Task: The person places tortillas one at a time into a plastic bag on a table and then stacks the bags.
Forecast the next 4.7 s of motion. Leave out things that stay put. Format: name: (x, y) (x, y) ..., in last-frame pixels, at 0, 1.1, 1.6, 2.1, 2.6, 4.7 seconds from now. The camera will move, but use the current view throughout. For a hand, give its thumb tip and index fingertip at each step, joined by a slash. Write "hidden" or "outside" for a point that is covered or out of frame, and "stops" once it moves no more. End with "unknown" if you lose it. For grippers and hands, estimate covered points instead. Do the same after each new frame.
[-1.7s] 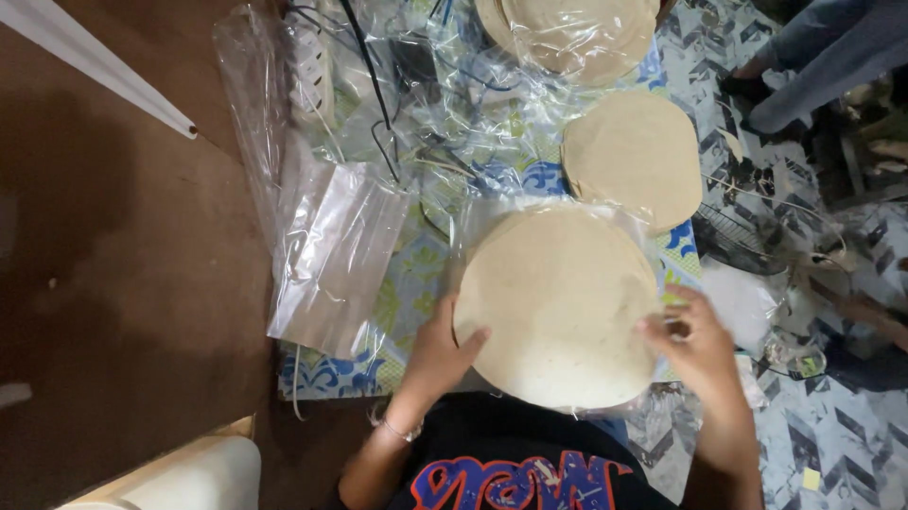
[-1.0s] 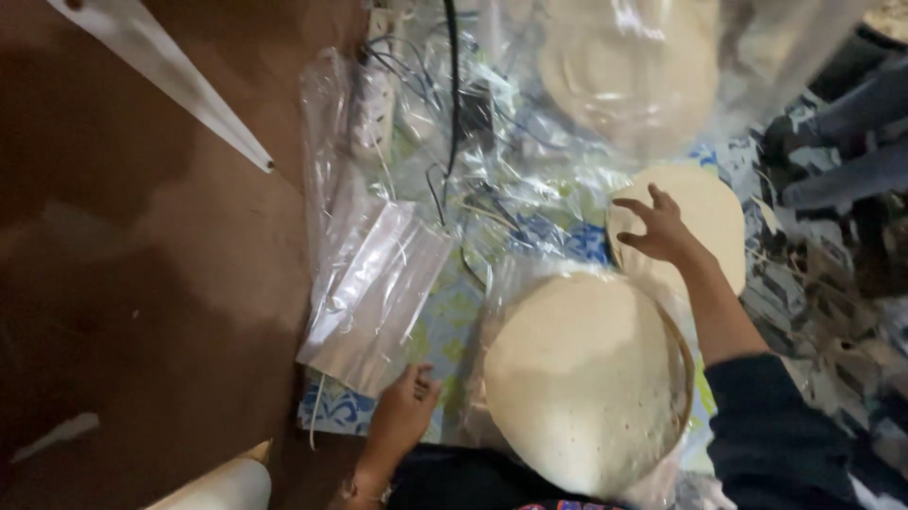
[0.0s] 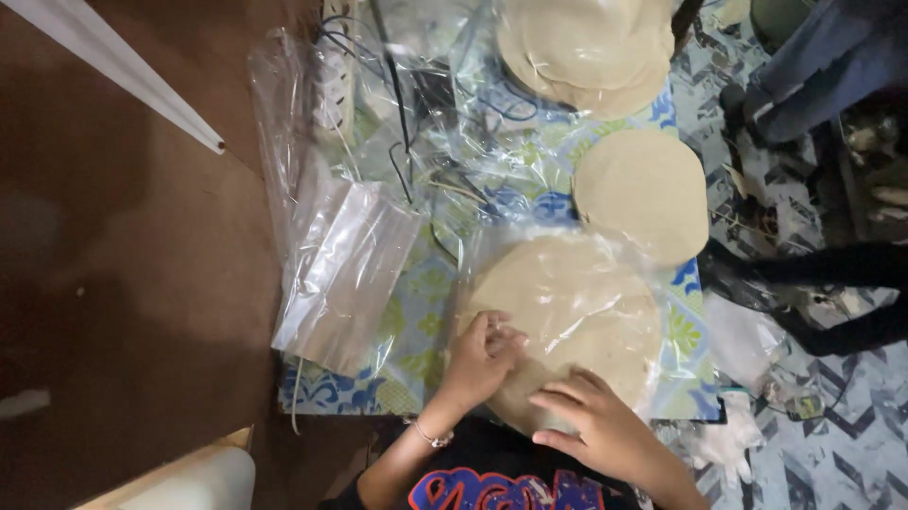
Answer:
clear plastic sheet: (560, 315) (560, 344) (563, 348) (563, 341) (567, 332) (567, 332)
brown-spotted tortilla: (641, 195) (641, 195) (641, 195) (641, 195) (641, 195) (679, 509)
left hand: (519, 338)/(508, 319) (478, 393)/(473, 362) (482, 404)/(466, 351) (564, 331)/(553, 287) (430, 314)/(431, 311) outside/(628, 389)
right hand: (539, 433)/(535, 401) (651, 412)/(659, 389) (650, 393)/(650, 386) (574, 308)/(592, 274) (655, 256)/(660, 252) outside

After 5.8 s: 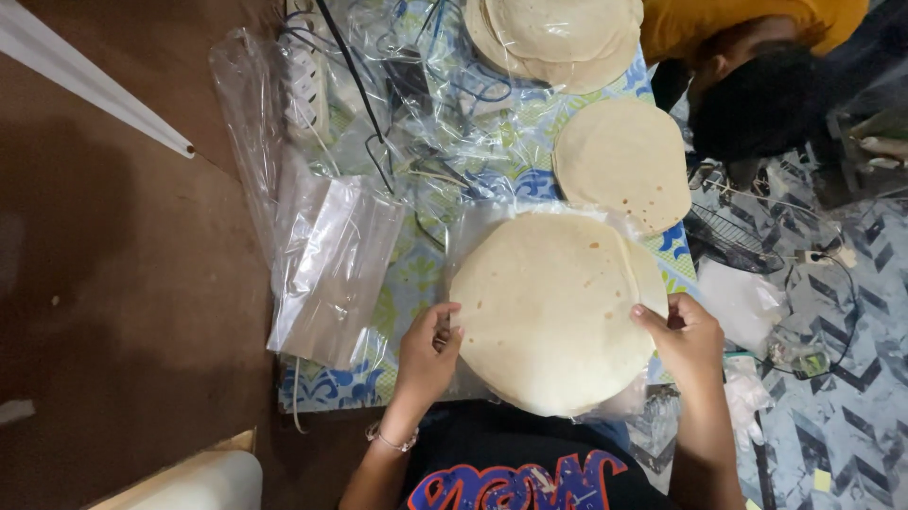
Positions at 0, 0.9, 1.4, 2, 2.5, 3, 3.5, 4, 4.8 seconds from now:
brown-spotted tortilla: (556, 312) (545, 304) (546, 309) (535, 295) stops
clear plastic sheet: hidden hidden hidden (510, 88) (495, 79) (613, 220) (579, 271) (541, 285) (537, 288)
left hand: (463, 332)/(458, 308) (469, 354)/(460, 326) (466, 359)/(461, 332) (460, 161)/(471, 160) (452, 69)/(457, 60) (610, 214)/(631, 172) (514, 202)/(493, 157) (465, 257)/(426, 219) (449, 271)/(417, 234)
right hand: (635, 310)/(650, 314) (627, 330)/(655, 309) (633, 315)/(655, 298) (665, 333)/(683, 320) (642, 318)/(657, 302) (620, 296)/(674, 261) (655, 312)/(659, 303) (639, 328)/(640, 314) (624, 354)/(639, 341)

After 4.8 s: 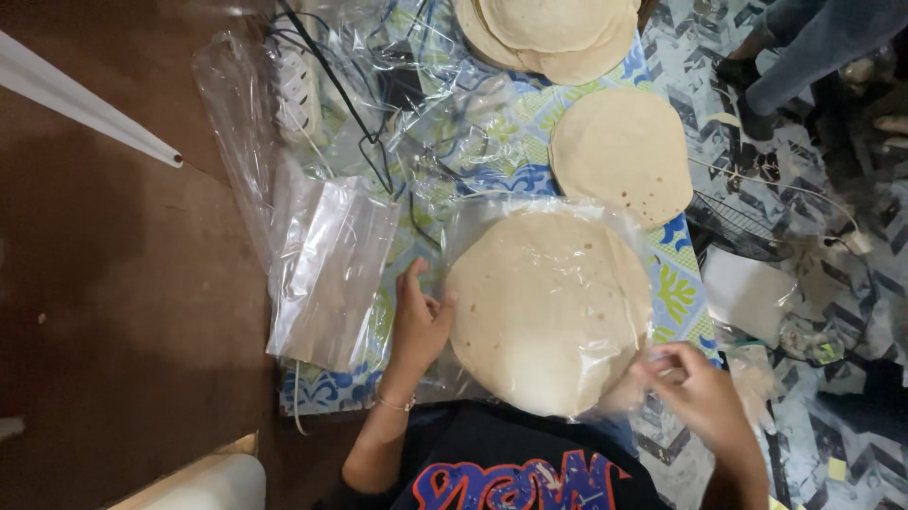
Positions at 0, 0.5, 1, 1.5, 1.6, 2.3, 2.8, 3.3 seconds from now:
left hand: (454, 294)/(419, 258) (544, 292)/(514, 237) (429, 297)/(416, 275) (418, 300)/(422, 285) (416, 300)/(422, 284) (430, 309)/(441, 295) (572, 393)/(582, 344) (573, 395)/(586, 370)
right hand: (639, 370)/(654, 355) (552, 283)/(575, 231) (647, 219)/(656, 206) (563, 163)/(580, 151) (572, 162)/(588, 151) (553, 162)/(570, 165) (547, 155)/(575, 140) (564, 142)/(569, 140)

